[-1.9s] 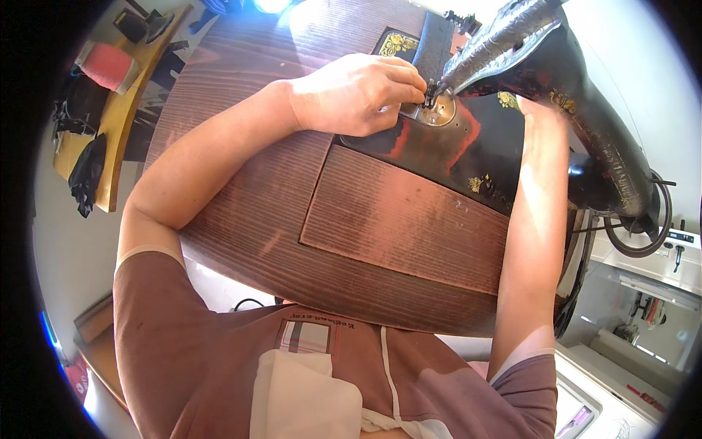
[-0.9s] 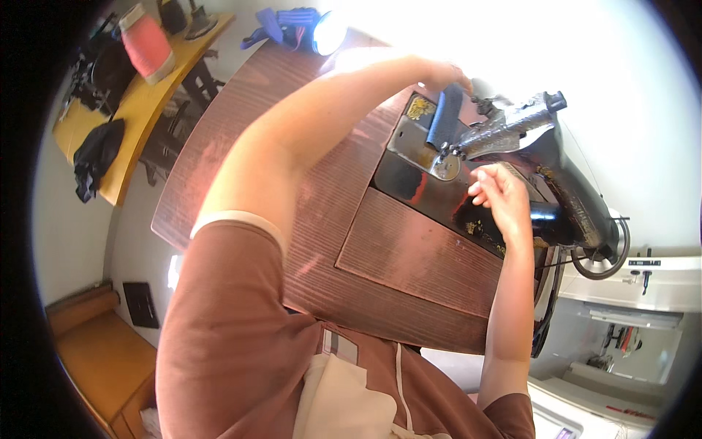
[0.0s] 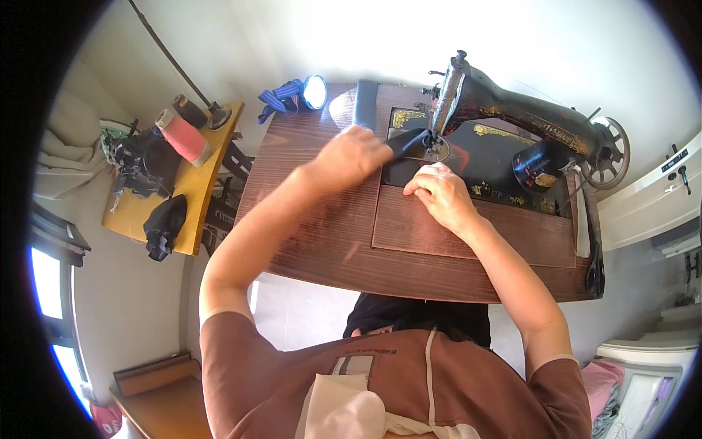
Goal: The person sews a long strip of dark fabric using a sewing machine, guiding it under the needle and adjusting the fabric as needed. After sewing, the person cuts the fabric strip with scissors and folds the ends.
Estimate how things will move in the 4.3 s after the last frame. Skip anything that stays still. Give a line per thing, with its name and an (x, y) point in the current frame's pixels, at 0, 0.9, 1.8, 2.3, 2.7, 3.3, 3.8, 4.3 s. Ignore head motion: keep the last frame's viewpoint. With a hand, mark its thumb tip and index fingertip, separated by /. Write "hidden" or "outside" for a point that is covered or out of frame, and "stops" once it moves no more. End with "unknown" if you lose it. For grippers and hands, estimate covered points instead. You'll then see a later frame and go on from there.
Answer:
long dark fabric strip with a cross seam: hidden hidden (399, 119) (406, 137) (398, 136) (396, 146) (386, 183) (420, 239)
plain dark fabric strip: (397, 145) (382, 140) (410, 268) (395, 307) (383, 290) (386, 293) (389, 273) (394, 310)
left hand: (374, 160)/(387, 156) (371, 178)/(375, 173) (399, 329)/(408, 318) (413, 202)/(428, 188) (392, 215)/(390, 211) (391, 198)/(394, 195) (357, 310)/(372, 301) (398, 285)/(404, 270)
right hand: (418, 191)/(410, 187) (371, 150)/(379, 135) (400, 148)/(386, 158) (416, 205)/(415, 200) (407, 213)/(406, 209) (406, 198)/(410, 200) (421, 203)/(434, 200) (423, 299)/(415, 293)

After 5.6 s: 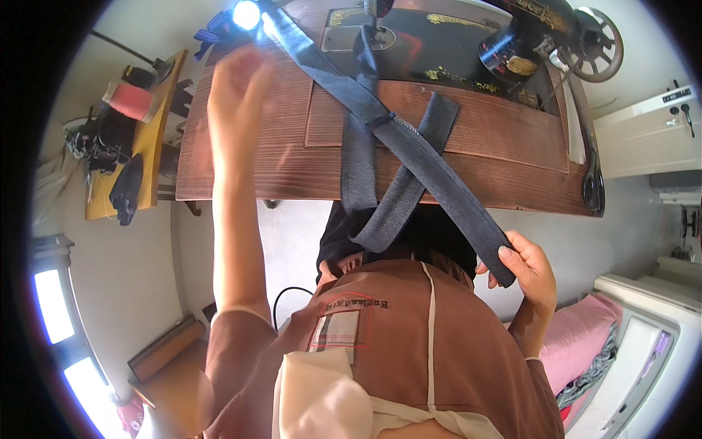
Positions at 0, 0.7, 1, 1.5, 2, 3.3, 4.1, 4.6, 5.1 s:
long dark fabric strip with a cross seam: (386, 126) (384, 115) (377, 116) (381, 114) (377, 118) (389, 123) (365, 119) (378, 138) (361, 128)
large black tailor's scissors: (592, 180) (592, 180) (591, 178) (574, 248) (486, 244) (491, 236) (465, 181) (478, 207) (491, 208)
left hand: (274, 73)/(268, 61) (421, 157)/(429, 140) (415, 154)/(428, 138) (428, 162)/(431, 134) (439, 177)/(424, 139) (451, 199)/(421, 137) (410, 173)/(419, 151) (356, 88)/(370, 76) (280, 27)/(292, 24)
right hand: (502, 247)/(488, 252) (599, 194)/(603, 188) (590, 178)/(595, 178) (565, 325)/(539, 282) (498, 321)/(487, 283) (485, 317)/(481, 274) (448, 244)/(466, 234) (471, 273)/(484, 263) (487, 272)/(498, 259)

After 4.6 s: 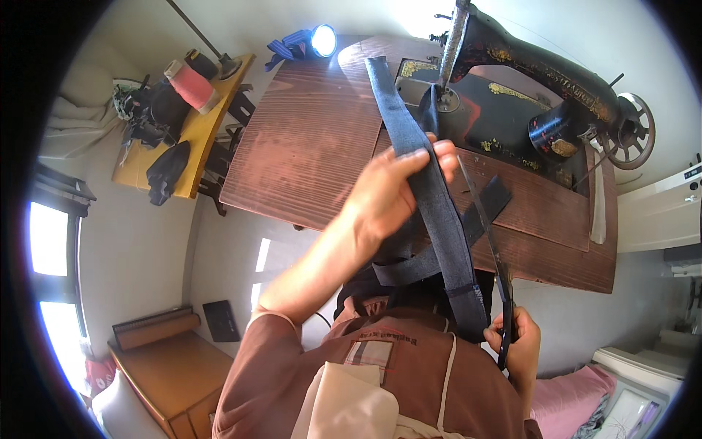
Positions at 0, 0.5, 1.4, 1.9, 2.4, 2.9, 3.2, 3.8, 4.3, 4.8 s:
long dark fabric strip with a cross seam: (430, 198) (412, 181) (417, 205) (379, 168) (408, 197) (439, 219) (422, 217) (429, 185) (289, 93) (284, 153)
large black tailor's scissors: (502, 274) (513, 276) (520, 148) (523, 159) stops
left hand: (422, 149)/(434, 138) (357, 65)/(367, 63) (305, 77)/(317, 65) outside (211, 60)/(223, 54) (267, 106)/(257, 83) (274, 117)/(264, 102) (283, 146)/(276, 139) (212, 140)/(225, 129) (415, 194)/(414, 180)
right hand: (483, 332)/(497, 324) (498, 333)/(509, 323) (514, 183)/(529, 172) (426, 303)/(425, 276) (577, 302)/(580, 270) (646, 337)/(651, 334) (652, 329)/(652, 337) unknown

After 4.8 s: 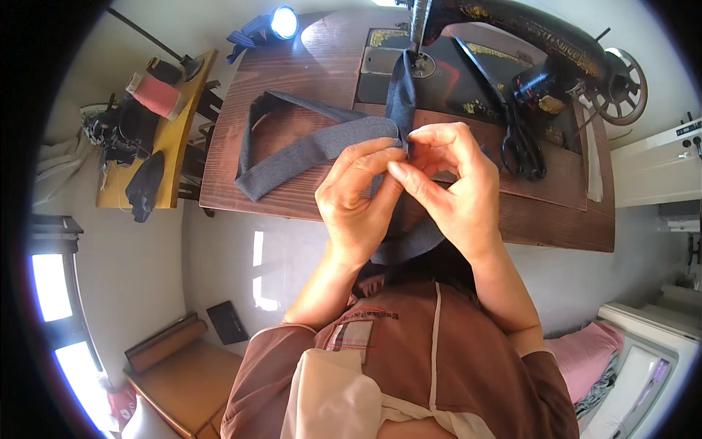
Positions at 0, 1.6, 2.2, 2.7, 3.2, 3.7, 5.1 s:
long dark fabric strip with a cross seam: (254, 143) (269, 159) (271, 166) (269, 163) (267, 169) (270, 170) (305, 162)
left hand: (401, 166)/(397, 151) (427, 167)/(422, 136) (438, 187)/(435, 162) (440, 181)/(430, 166) (427, 183)/(430, 172) (445, 197)/(433, 186) (447, 202)/(457, 190)
right hand: (395, 163)/(414, 139) (458, 161)/(450, 156) (447, 184)/(454, 175) (448, 177)/(453, 153) (440, 179)/(454, 170) (450, 196)/(454, 180) (478, 198)/(483, 179)

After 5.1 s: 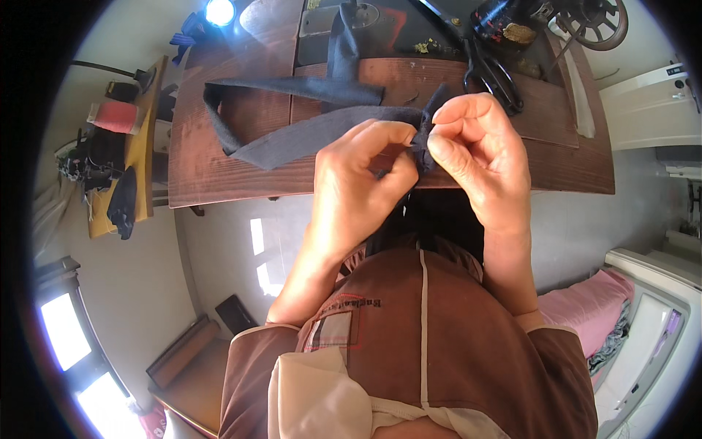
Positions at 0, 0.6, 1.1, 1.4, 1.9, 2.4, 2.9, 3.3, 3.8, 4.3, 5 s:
long dark fabric strip with a cross seam: (230, 143) (240, 141) (243, 141) (241, 141) (237, 134) (245, 139) (237, 153) (247, 137) (248, 145) (254, 142) (252, 139)
left hand: (402, 152)/(410, 137) (425, 156)/(422, 147) (419, 155)/(420, 146) (418, 144)/(411, 128) (416, 164)/(417, 153) (440, 154)/(437, 147) (438, 161)/(432, 150) (437, 147)/(433, 130) (442, 153)/(435, 134) (440, 172)/(442, 155) (430, 156)/(419, 138)
right hand: (430, 140)/(435, 118) (446, 146)/(447, 135) (455, 150)/(439, 161) (449, 140)/(441, 146) (443, 148)/(446, 152) (466, 161)/(477, 153) (456, 158)/(467, 152) (468, 152)/(464, 152) (458, 156)/(462, 154) (474, 169)/(461, 174) (487, 157)/(475, 159)

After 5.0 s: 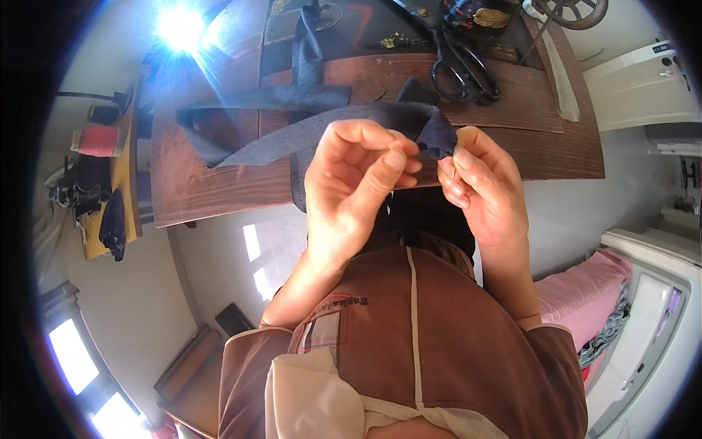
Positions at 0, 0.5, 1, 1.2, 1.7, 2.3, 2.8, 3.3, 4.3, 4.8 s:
long dark fabric strip with a cross seam: (217, 158) (220, 165) (213, 172) (212, 172) (226, 127) (225, 136) (224, 136) (226, 137) (220, 137) (219, 138)
left hand: (398, 156)/(385, 139) (411, 168)/(401, 146) (392, 176)/(376, 165) (403, 170)/(391, 151) (432, 169)/(416, 158) (413, 164)/(398, 142) (411, 163)/(397, 139) (416, 175)/(401, 162) (390, 155)/(372, 141) (396, 189)/(392, 185)
right hand: (460, 153)/(448, 155) (425, 168)/(433, 129) (428, 148)/(422, 132) (432, 160)/(424, 132) (451, 176)/(445, 123) (438, 163)/(446, 151) (437, 164)/(436, 151) (436, 140)/(443, 134) (432, 140)/(430, 141) (435, 137)/(440, 124)

